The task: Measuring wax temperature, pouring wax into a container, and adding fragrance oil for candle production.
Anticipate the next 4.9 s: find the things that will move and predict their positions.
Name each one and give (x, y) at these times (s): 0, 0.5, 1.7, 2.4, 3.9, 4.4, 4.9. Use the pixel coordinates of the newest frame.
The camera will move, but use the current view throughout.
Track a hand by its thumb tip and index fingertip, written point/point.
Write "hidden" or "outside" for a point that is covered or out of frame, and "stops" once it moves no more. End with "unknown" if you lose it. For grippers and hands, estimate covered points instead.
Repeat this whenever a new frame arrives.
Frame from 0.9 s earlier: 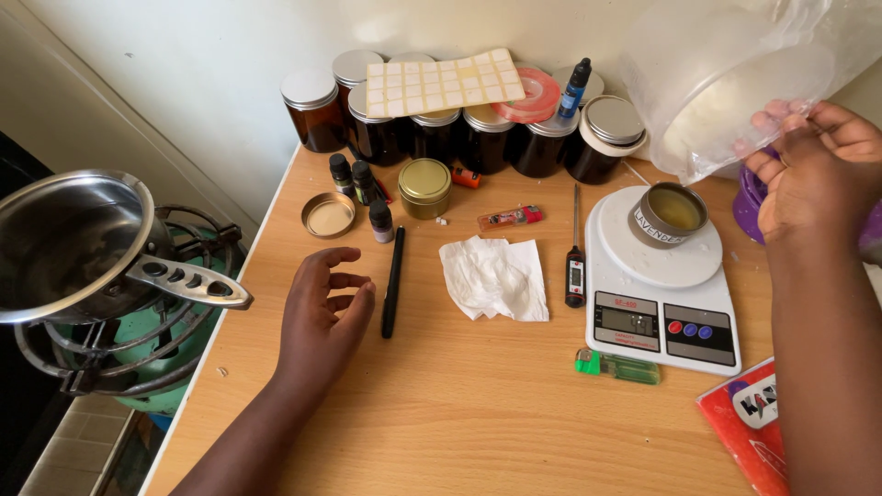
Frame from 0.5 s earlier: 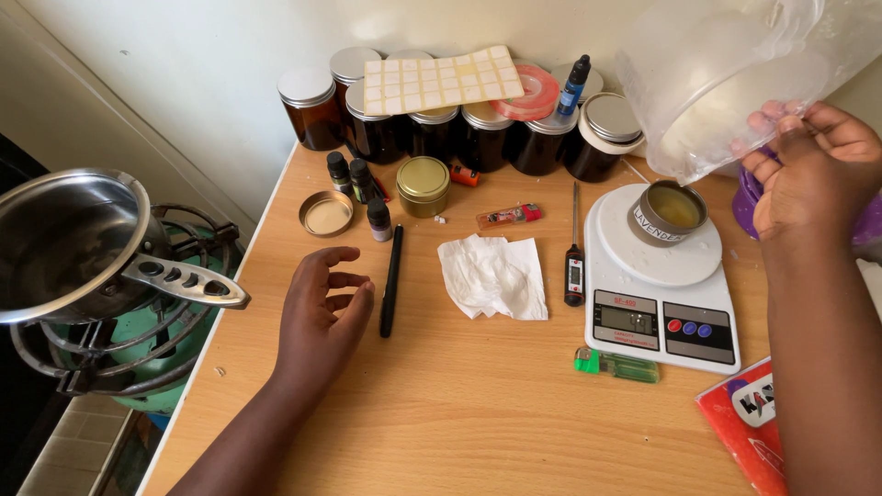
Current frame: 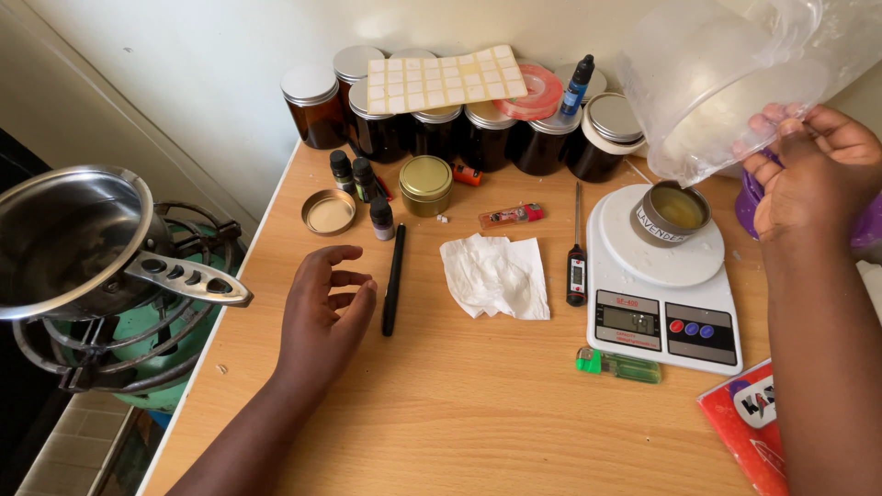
clear plastic measuring jug: (728, 83) (727, 82) (727, 81) (727, 82) (726, 83) (742, 73) (545, 199)
left hand: (369, 282)/(363, 255) (368, 282)/(362, 256) (368, 282)/(361, 255) (369, 282)/(363, 257) (368, 282)/(362, 256) (367, 282)/(362, 255) (417, 337)/(356, 240)
right hand: (786, 126)/(795, 118) (786, 127)/(794, 119) (786, 127)/(795, 119) (787, 125)/(796, 119) (785, 128)/(796, 120) (810, 108)/(830, 89) (631, 145)/(628, 142)

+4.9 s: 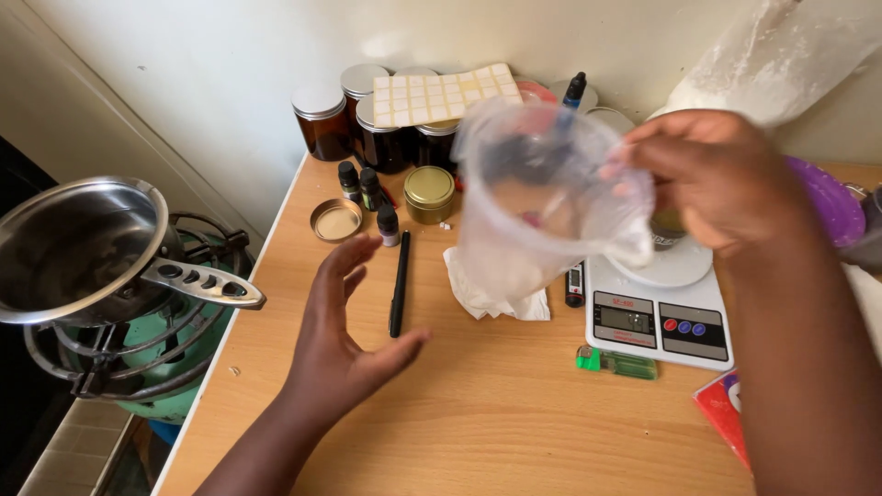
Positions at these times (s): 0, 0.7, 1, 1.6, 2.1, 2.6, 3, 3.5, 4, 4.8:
clear plastic measuring jug: (544, 204) (320, 231) (304, 232) stops
white paper tissue: (493, 295) (493, 295) (493, 295) (481, 273) (522, 266) (535, 259) (523, 253) (477, 268) (480, 284) (452, 337)
left hand: (426, 333)/(369, 241) (376, 291)/(250, 251) (359, 298)/(239, 256) (328, 298)/(181, 274) (541, 383)/(499, 268) (571, 390)/(539, 334) (534, 341)/(532, 296) (491, 271)/(480, 288) (462, 282)/(462, 287) (523, 465)/(486, 381)
right hand: (624, 152)/(621, 149) (387, 214)/(388, 209) (403, 206)/(400, 212) (484, 301)/(481, 284) (546, 242)/(499, 231) (533, 263)/(540, 279) (544, 241)/(513, 242) (482, 276)/(490, 255) (492, 289)/(492, 283) (454, 268)/(444, 254)

